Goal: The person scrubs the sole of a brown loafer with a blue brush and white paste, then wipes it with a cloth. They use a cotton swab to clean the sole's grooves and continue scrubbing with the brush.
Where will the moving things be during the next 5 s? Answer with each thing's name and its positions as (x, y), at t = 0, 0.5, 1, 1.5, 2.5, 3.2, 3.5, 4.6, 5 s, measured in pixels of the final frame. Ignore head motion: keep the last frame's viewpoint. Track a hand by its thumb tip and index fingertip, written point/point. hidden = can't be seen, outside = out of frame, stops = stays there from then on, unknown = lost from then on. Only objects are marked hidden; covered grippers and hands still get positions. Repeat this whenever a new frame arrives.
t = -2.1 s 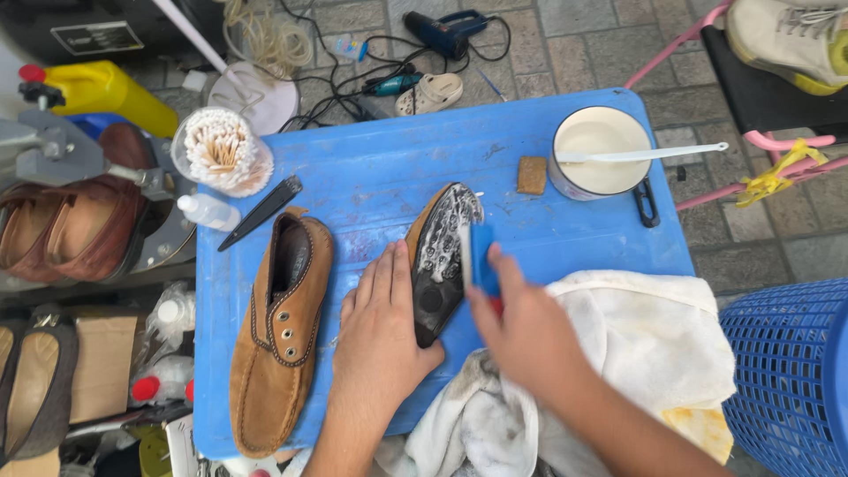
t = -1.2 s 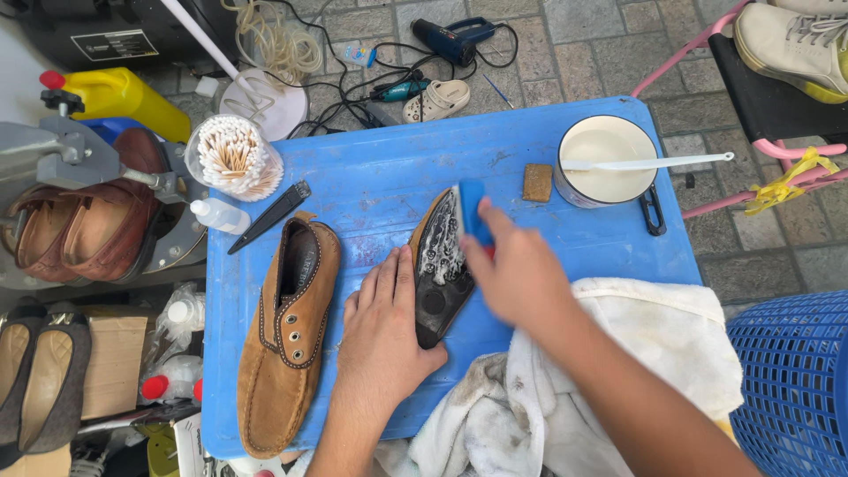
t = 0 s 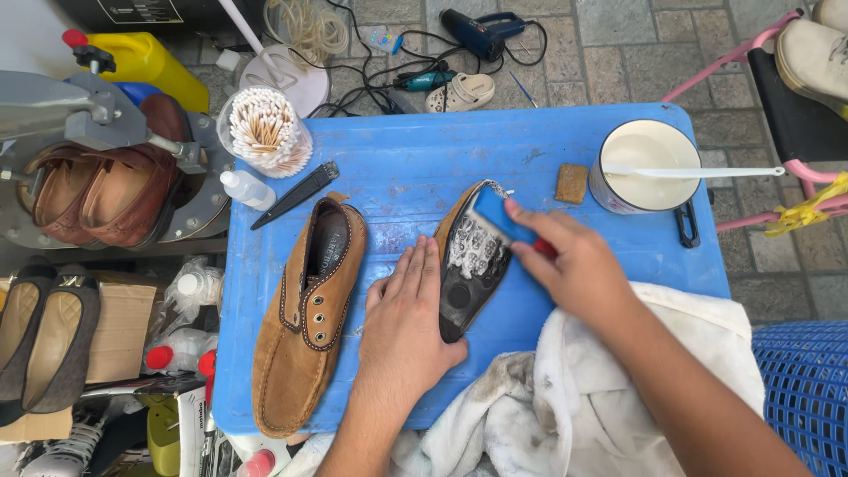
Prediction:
blue scrub brush with red handle: (507, 221) (496, 217) (489, 236) (506, 225) (507, 208) (503, 243) (481, 279) (508, 225) (522, 230)
right hand: (514, 251)/(508, 204) (501, 243)/(500, 209) (496, 262)/(492, 225) (511, 251)/(513, 212) (501, 237)/(511, 197) (506, 278)/(506, 235) (496, 303)/(490, 260) (508, 264)/(508, 222) (522, 262)/(528, 218)

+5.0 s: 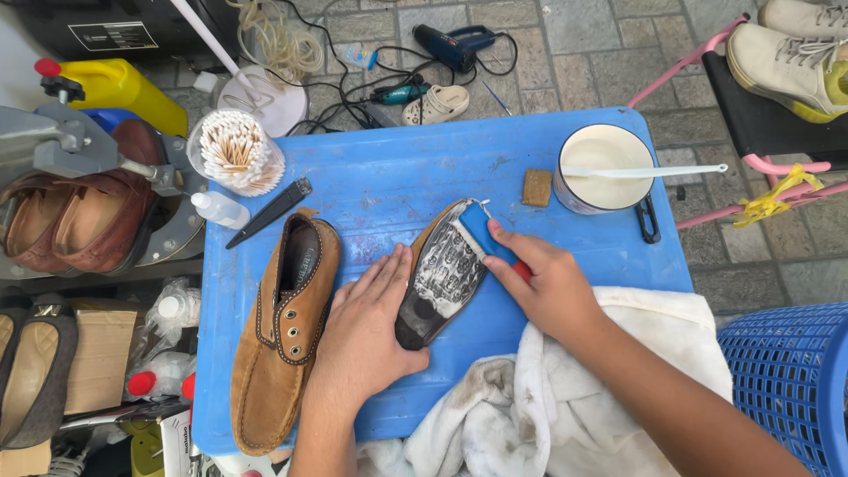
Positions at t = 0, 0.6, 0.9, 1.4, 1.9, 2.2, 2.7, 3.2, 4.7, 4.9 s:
brown suede loafer with black sole: (440, 277) (446, 295) (445, 294) (444, 287) (439, 291) (437, 286) (440, 286) (438, 287) (442, 269) (438, 271)
blue scrub brush with red handle: (486, 237) (531, 268) (530, 285) (502, 221) (501, 240) (516, 259) (494, 231) (471, 230) (457, 296) (446, 272)
left hand: (421, 358)/(402, 248) (417, 377)/(417, 254) (432, 358)/(421, 260) (435, 340)/(421, 253) (432, 349)/(422, 254) (435, 347)/(418, 253) (437, 345)/(421, 251) (440, 342)/(419, 252) (446, 317)/(412, 261) (451, 315)/(409, 263)
right hand: (488, 269)/(492, 226) (537, 294)/(532, 248) (535, 319)/(531, 270) (506, 240)/(508, 207) (506, 265)/(510, 224) (519, 281)/(525, 242) (494, 255)/(504, 216) (476, 260)/(482, 218) (463, 334)/(466, 282) (452, 310)/(455, 260)

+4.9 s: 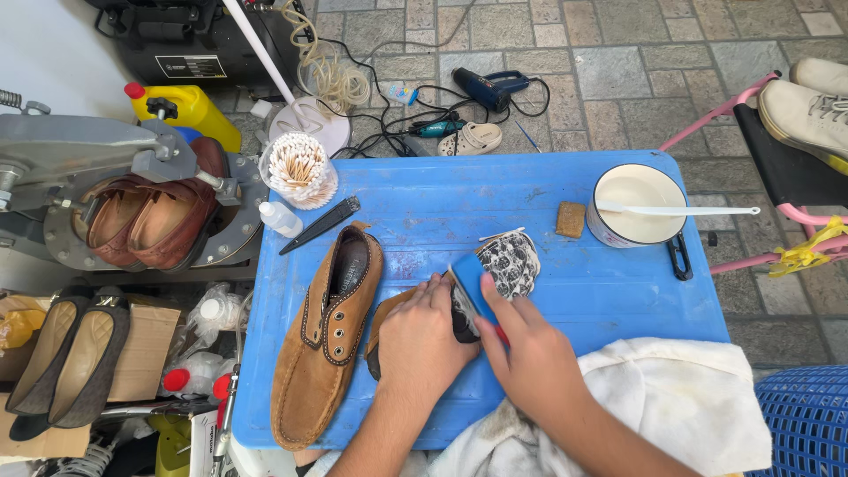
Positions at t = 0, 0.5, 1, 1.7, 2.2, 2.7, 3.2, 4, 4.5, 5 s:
blue scrub brush with red handle: (476, 291) (486, 281) (474, 289) (508, 276) (496, 288) (534, 255) (552, 250) (514, 284) (491, 313) (525, 264)
left hand: (477, 335)/(440, 282) (472, 345)/(438, 283) (472, 346)/(442, 281) (475, 349)/(442, 282) stops
right hand: (480, 328)/(485, 281) (492, 315)/(500, 269) (479, 326)/(481, 280) (513, 315)/(515, 270) (503, 323)/(502, 280) (531, 283)/(538, 243) (553, 272)/(559, 236) (509, 305)/(510, 262) (502, 338)/(502, 295) (520, 304)/(526, 262)

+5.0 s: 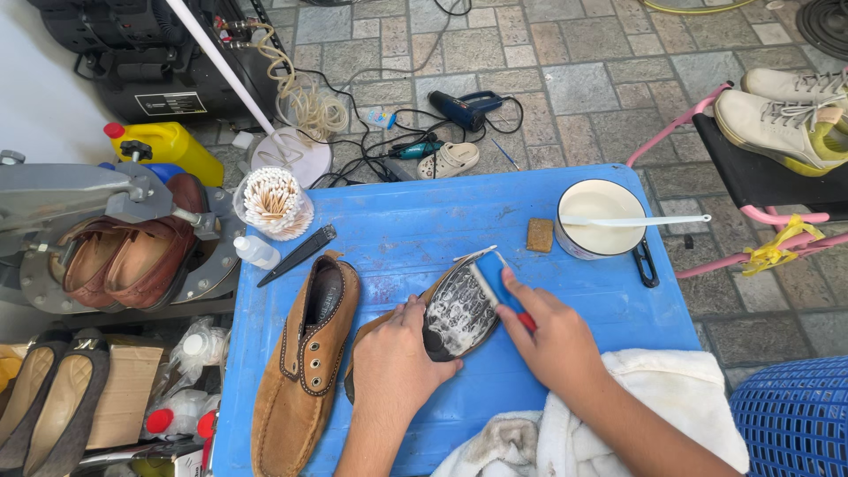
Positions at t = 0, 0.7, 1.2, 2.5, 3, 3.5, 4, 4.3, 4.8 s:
blue scrub brush with red handle: (500, 282) (489, 284) (476, 294) (504, 276) (462, 326) (501, 274) (471, 315) (497, 290) (536, 273)
right hand: (497, 321)/(501, 280) (488, 320)/(492, 277) (486, 330)/(487, 287) (506, 310)/(505, 268) (481, 350)/(474, 306) (502, 310)/(500, 270) (487, 351)/(485, 307) (502, 324)/(504, 285) (547, 292)/(550, 263)

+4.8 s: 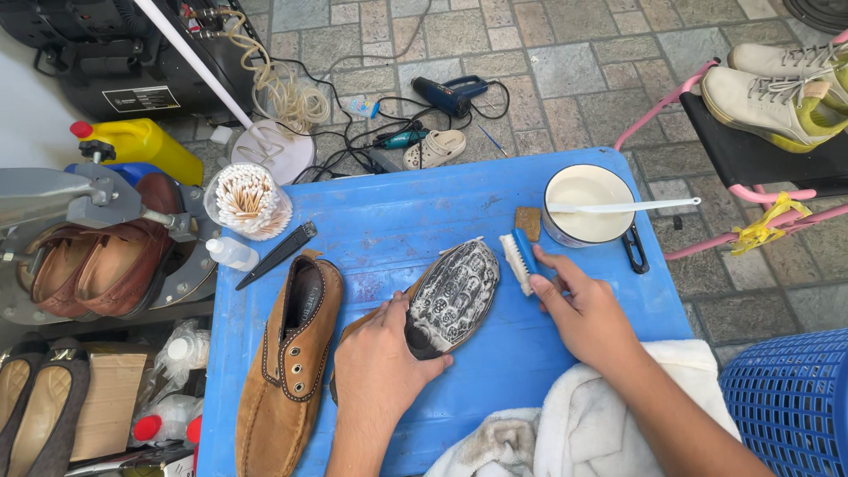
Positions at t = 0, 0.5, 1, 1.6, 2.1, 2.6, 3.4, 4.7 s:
blue scrub brush with red handle: (522, 262) (458, 314) (494, 265) (501, 260) (473, 292) (493, 256) (462, 325) (602, 302)
left hand: (447, 364)/(400, 290) (448, 363)/(398, 288) (446, 363)/(402, 292) (449, 367)/(405, 296) (449, 365)/(402, 292) (450, 363)/(404, 291) (452, 361)/(402, 289) (438, 359)/(386, 301)
right hand: (534, 281)/(536, 251) (474, 352)/(469, 308) (495, 298)/(496, 257) (500, 286)/(500, 243) (480, 328)/(472, 281) (487, 294)/(485, 253) (472, 359)/(466, 314) (597, 331)/(601, 290)

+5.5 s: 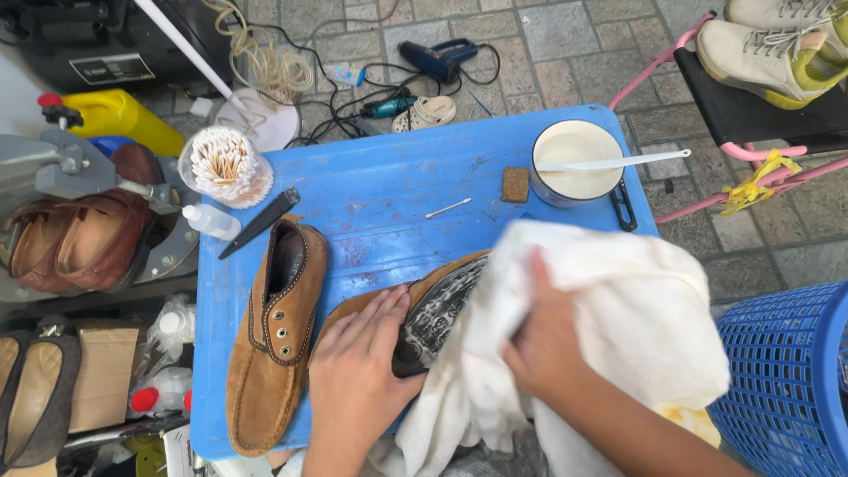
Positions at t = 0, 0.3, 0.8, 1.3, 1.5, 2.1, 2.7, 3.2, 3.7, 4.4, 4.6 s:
brown suede loafer with black sole: (417, 311) (391, 312) (410, 304) (410, 311) (408, 303) (409, 306) (409, 305) (400, 286) (406, 301) (397, 296) (396, 291)
stained white towel: (583, 338) (558, 330) (557, 365) (567, 347) (563, 367) (569, 359) (571, 345) (583, 350) (572, 339) (559, 341) (563, 352)
left hand: (434, 364)/(401, 298) (419, 349)/(394, 291) (411, 344)/(394, 289) (416, 363)/(396, 295) (411, 358)/(393, 293) (410, 362)/(395, 293) (422, 348)/(386, 279) (406, 341)/(357, 271) (412, 349)/(383, 279) (418, 346)/(380, 282) (396, 345)/(381, 279)
right hand: (489, 328)/(538, 253) (432, 303)/(453, 236) (444, 387)/(406, 342) (463, 347)/(463, 281) (427, 391)/(409, 334) (451, 375)/(418, 339) (466, 329)/(470, 284) (514, 334)/(518, 317) (467, 326)/(468, 281) (423, 355)/(421, 287) (421, 368)/(407, 304)

